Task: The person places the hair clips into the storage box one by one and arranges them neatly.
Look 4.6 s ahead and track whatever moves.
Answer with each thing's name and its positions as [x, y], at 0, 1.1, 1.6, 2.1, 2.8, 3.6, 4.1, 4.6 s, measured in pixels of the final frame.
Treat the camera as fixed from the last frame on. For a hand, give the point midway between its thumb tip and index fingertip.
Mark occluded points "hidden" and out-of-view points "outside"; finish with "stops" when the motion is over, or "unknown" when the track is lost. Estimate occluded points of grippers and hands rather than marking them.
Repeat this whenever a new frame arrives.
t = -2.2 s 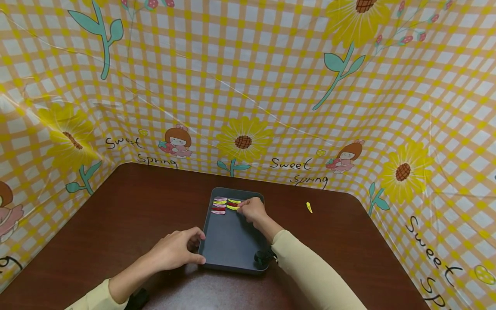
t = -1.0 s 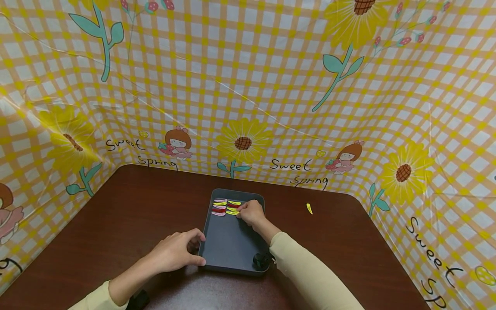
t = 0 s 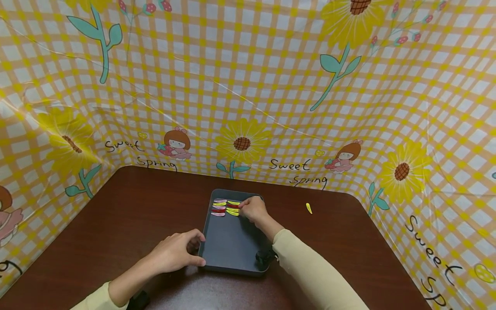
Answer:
right hand: [252, 209] [278, 197] [290, 195] [302, 196] [312, 199] [317, 201] stops

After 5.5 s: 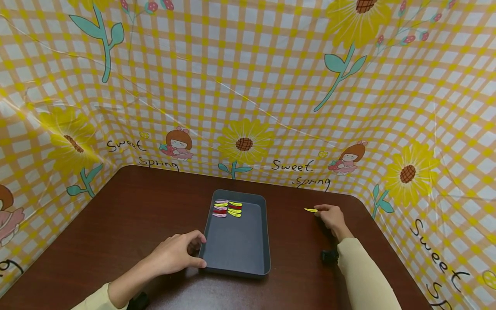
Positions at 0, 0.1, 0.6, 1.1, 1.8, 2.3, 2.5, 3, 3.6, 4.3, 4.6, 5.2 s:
yellow hair clip: [312, 210] [312, 210] [311, 210] [312, 210] [307, 208] [305, 206] [301, 204] [286, 200] [273, 197] [256, 198] [249, 201] [239, 208]
right hand: [327, 209] [327, 209] [327, 210] [328, 210] [324, 209] [322, 207] [318, 205] [304, 201] [290, 199] [273, 200] [267, 202] [257, 209]

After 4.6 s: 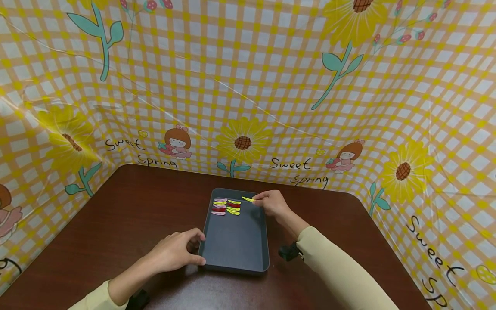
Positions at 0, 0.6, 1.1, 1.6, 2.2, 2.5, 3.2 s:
yellow hair clip: [248, 199] [238, 206] [234, 211] [233, 213] stops
right hand: [266, 200] [256, 207] [253, 211] [251, 210] [251, 213] stops

